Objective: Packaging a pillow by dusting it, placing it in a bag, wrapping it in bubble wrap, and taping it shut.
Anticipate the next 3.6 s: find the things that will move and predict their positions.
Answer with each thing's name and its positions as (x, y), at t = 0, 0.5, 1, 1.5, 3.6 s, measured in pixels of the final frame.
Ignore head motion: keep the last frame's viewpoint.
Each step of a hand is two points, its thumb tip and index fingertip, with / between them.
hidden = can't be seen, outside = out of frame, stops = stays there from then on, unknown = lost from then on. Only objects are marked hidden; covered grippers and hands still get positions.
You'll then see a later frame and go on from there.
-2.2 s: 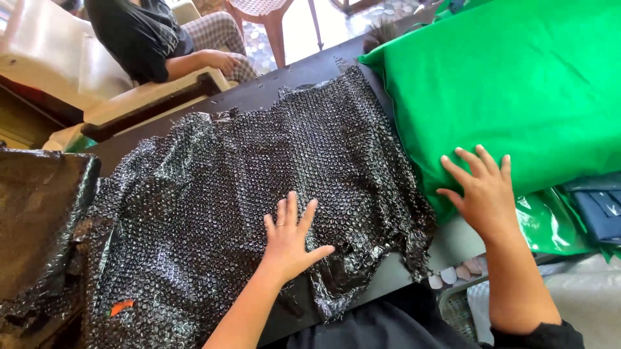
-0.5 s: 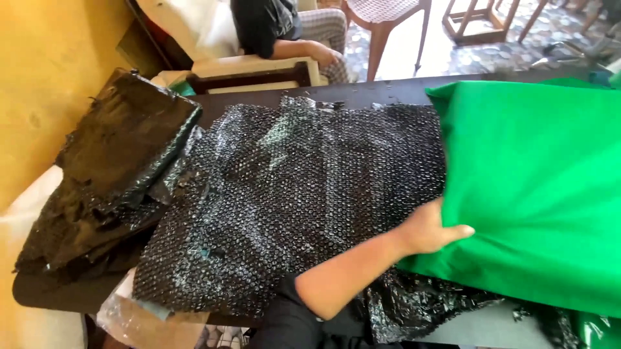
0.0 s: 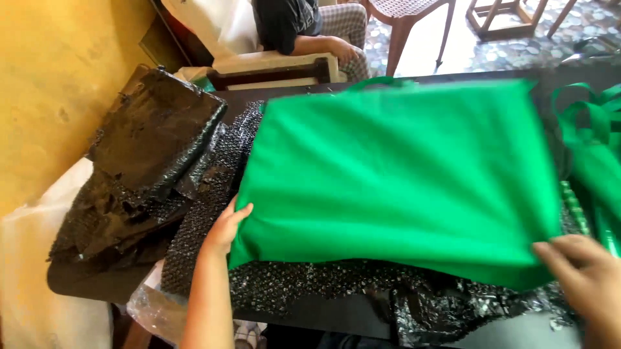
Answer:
pillow in green fabric bag: (393, 179) (389, 193) (372, 192) (367, 186) hidden
large black bubble wrap sheet: (344, 281) (370, 296) (403, 297) (550, 183) (612, 210)
left hand: (250, 204)/(249, 190) (246, 207)/(244, 193) (241, 208)/(241, 194) (233, 208)/(234, 202) unknown
right hand: (538, 247)/(541, 249) (568, 251)/(578, 249) (565, 230)/(566, 226) (554, 203)/(544, 193) outside

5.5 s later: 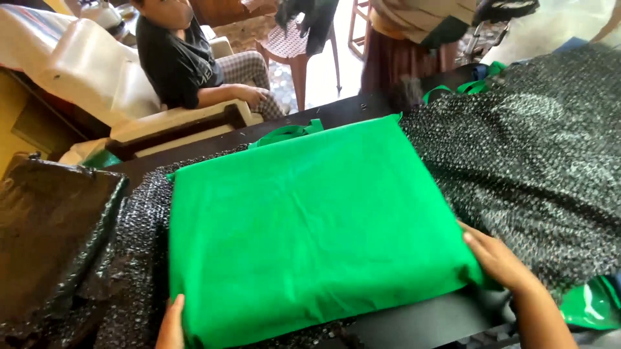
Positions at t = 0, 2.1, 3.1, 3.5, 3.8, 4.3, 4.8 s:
pillow in green fabric bag: (306, 228) (352, 218) stops
large black bubble wrap sheet: (505, 170) (149, 312) (456, 144) (455, 146) (436, 135) (439, 139) (430, 137)
right hand: (469, 236)/(457, 221) (402, 275)/(394, 241) (271, 317)/(251, 284) (271, 325)/(261, 290) (276, 336)/(256, 295) outside/(256, 316) outside/(257, 317)

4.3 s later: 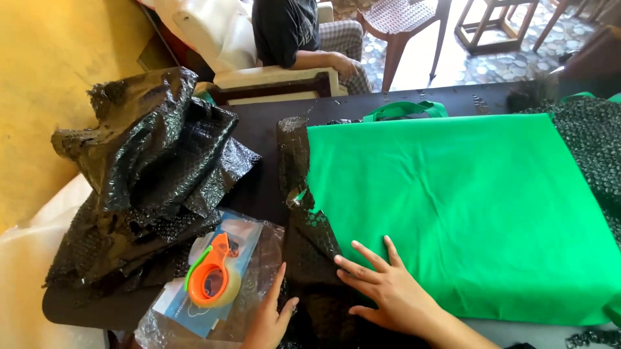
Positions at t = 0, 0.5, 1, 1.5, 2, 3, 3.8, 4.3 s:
pillow in green fabric bag: (446, 215) (446, 215) (446, 215) (446, 215) (446, 215) (438, 215) (433, 212) (428, 204)
large black bubble wrap sheet: (592, 155) (586, 149) (607, 154) (619, 160) outside outside stops
left hand: (298, 298)/(285, 262) (291, 153)/(278, 145) (329, 120)/(327, 114) (288, 120)/(283, 126) (305, 122)/(293, 124) (337, 219)/(321, 178) (344, 220)/(318, 181) (342, 218)/(315, 180)
right hand: (349, 312)/(337, 274) (350, 311)/(340, 275) (354, 310)/(342, 275) (353, 293)/(343, 278) (357, 300)/(346, 277) outside (578, 231)/(582, 226) (573, 216)/(587, 213)

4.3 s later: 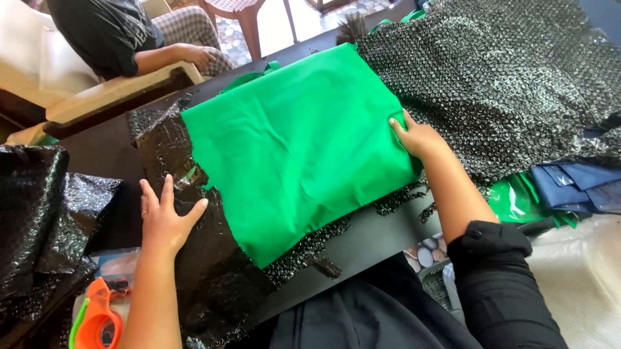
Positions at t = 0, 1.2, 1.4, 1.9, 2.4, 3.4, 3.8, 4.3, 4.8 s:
pillow in green fabric bag: (283, 155) (295, 160) stops
large black bubble wrap sheet: (475, 92) (432, 45) (362, 94) (302, 147) (293, 156) (296, 169) (297, 164) (292, 169) (286, 169)
left hand: (207, 202)/(169, 177) (208, 206)/(176, 176) (208, 206)/(178, 177) (203, 186)/(187, 173) (200, 189)/(171, 172) (200, 194)/(205, 186) stops
right hand: (390, 119)/(404, 114) (435, 83)/(424, 68) (281, 219)/(263, 217) (264, 282)/(266, 278) (285, 301)/(259, 256) (446, 194)/(444, 191) (443, 207)/(444, 206) (433, 179)/(437, 164) (404, 178)/(412, 141)

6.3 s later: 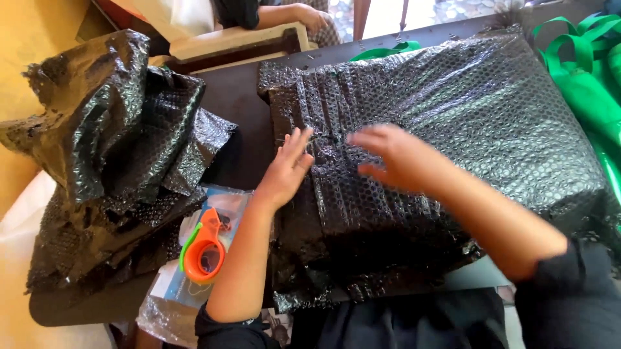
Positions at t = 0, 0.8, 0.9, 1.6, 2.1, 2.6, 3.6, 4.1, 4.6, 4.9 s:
large black bubble wrap sheet: (422, 160) (409, 153) (406, 153) (426, 145) (429, 145) (432, 133) (430, 155) (422, 151) stops
left hand: (309, 157)/(309, 131) (315, 166)/(311, 135) (321, 167)/(315, 135) (286, 151)/(290, 133) (315, 155)/(306, 124) (319, 163)/(308, 135) (317, 158)/(307, 132) stops
right hand: (361, 174)/(347, 146) (350, 116)/(340, 112) (340, 123)/(331, 115) (317, 164)/(311, 134) (315, 174)/(311, 137) (341, 255)/(326, 207) (563, 210)/(588, 186) (552, 190)/(568, 192) (554, 216)/(595, 177) (557, 237)/(591, 189)

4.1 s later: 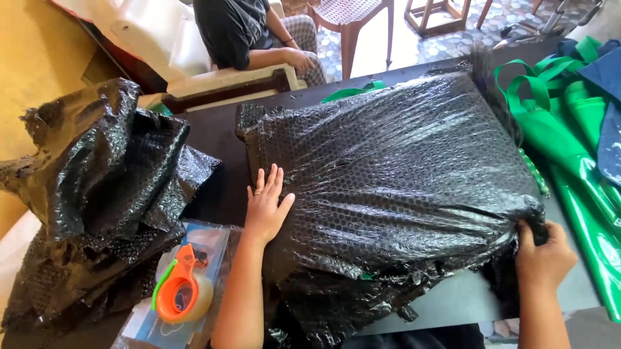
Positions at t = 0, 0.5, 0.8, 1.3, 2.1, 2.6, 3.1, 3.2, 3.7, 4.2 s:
pillow in green fabric bag: (383, 184) (383, 184) (383, 184) (383, 184) (405, 162) (394, 166) stops
large black bubble wrap sheet: (383, 189) (379, 192) (380, 192) (376, 195) (405, 172) (394, 174) stops
orange tape dispenser: (180, 289) (180, 289) (180, 289) (180, 289) (180, 289) (180, 289) (189, 291) (211, 288) (355, 264) (356, 266)
left hand: (291, 193)/(281, 169) (290, 193)/(281, 168) (290, 193)/(281, 168) (291, 194)/(281, 168) (307, 166)/(298, 144) (231, 239)/(192, 204) (205, 306)/(166, 277) (220, 319)/(188, 273) (360, 291)/(333, 239) (363, 295)/(335, 241)
right hand: (523, 223)/(539, 225) (520, 251)/(556, 211) (528, 271)/(556, 223) (372, 280)/(366, 247) (350, 248)/(345, 211) (357, 258)/(350, 212) (370, 283)/(369, 242) (383, 275)/(381, 240) (374, 245)/(379, 224) (367, 257)/(373, 230)

